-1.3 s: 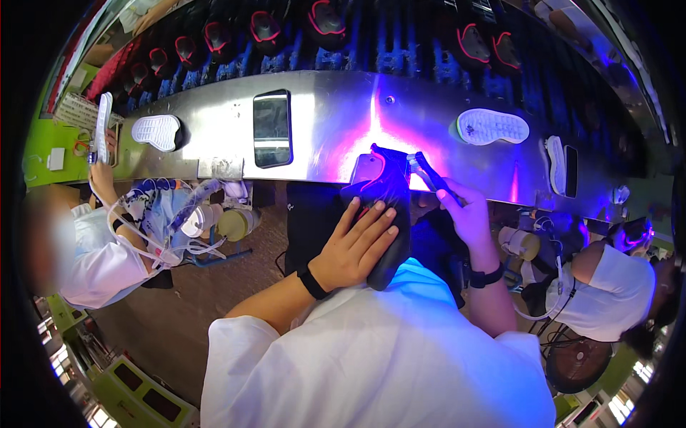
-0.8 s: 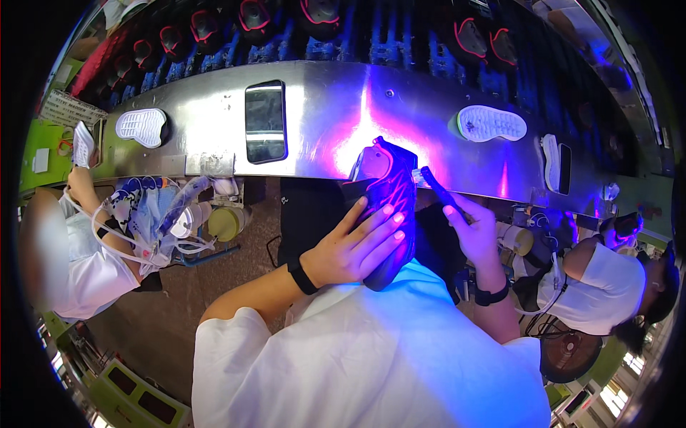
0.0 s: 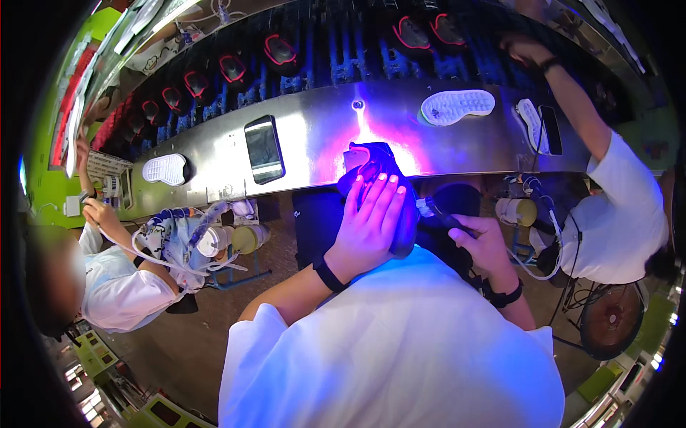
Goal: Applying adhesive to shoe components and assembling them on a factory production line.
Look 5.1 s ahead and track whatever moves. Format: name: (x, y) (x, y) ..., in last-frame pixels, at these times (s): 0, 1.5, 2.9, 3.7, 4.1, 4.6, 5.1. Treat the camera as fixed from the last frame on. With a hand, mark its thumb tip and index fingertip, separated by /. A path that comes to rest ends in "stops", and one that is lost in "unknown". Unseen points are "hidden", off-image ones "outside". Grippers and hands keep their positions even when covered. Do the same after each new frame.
black shoe upper with red trim: (381, 193) (406, 156) (400, 198) (389, 180) (398, 189) (406, 190) (413, 178)
black-handled glue brush: (443, 217) (460, 146) (465, 161) (478, 197) (490, 184) (498, 148) (485, 142)
left hand: (403, 230)/(401, 187) (376, 170)/(383, 102) (435, 175)/(427, 151) (406, 153)/(396, 135) (402, 144)/(412, 157) (398, 146)/(432, 166) (387, 155)/(426, 175)
right hand: (449, 232)/(446, 218) (459, 164)/(457, 147) (472, 182)/(471, 170) (488, 217)/(483, 199) (499, 204)/(498, 184) (513, 166)/(509, 141) (502, 159)/(495, 132)

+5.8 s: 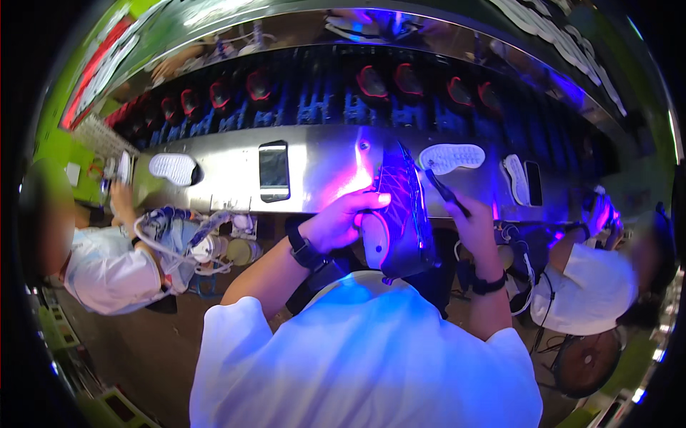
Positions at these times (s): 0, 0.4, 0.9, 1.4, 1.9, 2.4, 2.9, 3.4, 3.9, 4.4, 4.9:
black shoe upper with red trim: (399, 214) (368, 145) (354, 110) (341, 81) stops
black shoe upper with red trim: (372, 82) (372, 82) (372, 82) (372, 82) (384, 107) (399, 138) (379, 215) (376, 213) (379, 212) (402, 210) (433, 201)
black-handled glue brush: (443, 189) (451, 211) (489, 205) (470, 183) (477, 201) (464, 193) (420, 195) (419, 222) (424, 238) (441, 243) (463, 242)
left hand: (380, 198)/(397, 190) (371, 137)/(357, 109) (329, 70)/(326, 65) (365, 62)/(359, 53) (393, 63)/(386, 56) (399, 144)/(388, 121) (391, 253)/(387, 221) (379, 247)/(385, 228) (384, 246)/(391, 221) (412, 243)/(416, 207) (446, 225)/(440, 180)
right hand: (446, 209)/(448, 192) (451, 229)/(454, 211) (485, 232)/(489, 215) (464, 205)/(470, 190) (471, 219)/(480, 206) (462, 206)/(463, 197) (424, 209)/(424, 197) (422, 234)/(422, 223) (426, 250)/(425, 238) (440, 255)/(438, 242) (459, 256)/(463, 243)

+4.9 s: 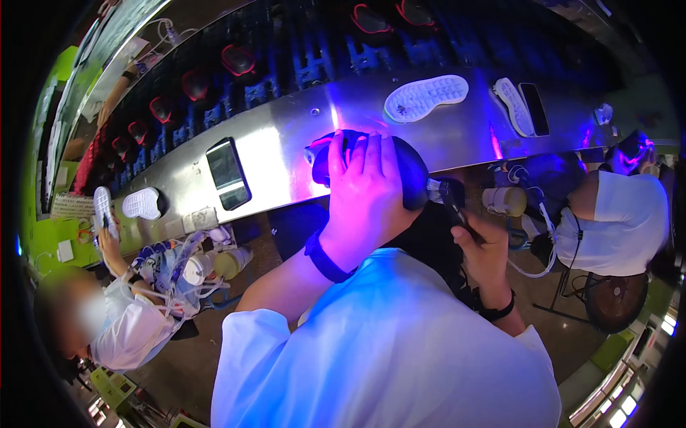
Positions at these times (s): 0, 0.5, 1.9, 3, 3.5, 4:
black shoe upper with red trim: (381, 169) (373, 125) (396, 192) (364, 187) (381, 175) (371, 184)
black-handled glue brush: (454, 208) (454, 144) (448, 165) (464, 192) (468, 144) (451, 160)
left hand: (421, 193)/(389, 132) (384, 150)/(357, 83) (401, 163)/(403, 151) (315, 151)/(342, 158) (340, 159)/(386, 172) (373, 178)/(434, 228)
right hand: (452, 229)/(455, 209) (449, 163)/(452, 143) (457, 186)/(455, 168) (475, 215)/(469, 186) (487, 164)/(477, 133) (458, 173)/(454, 148)

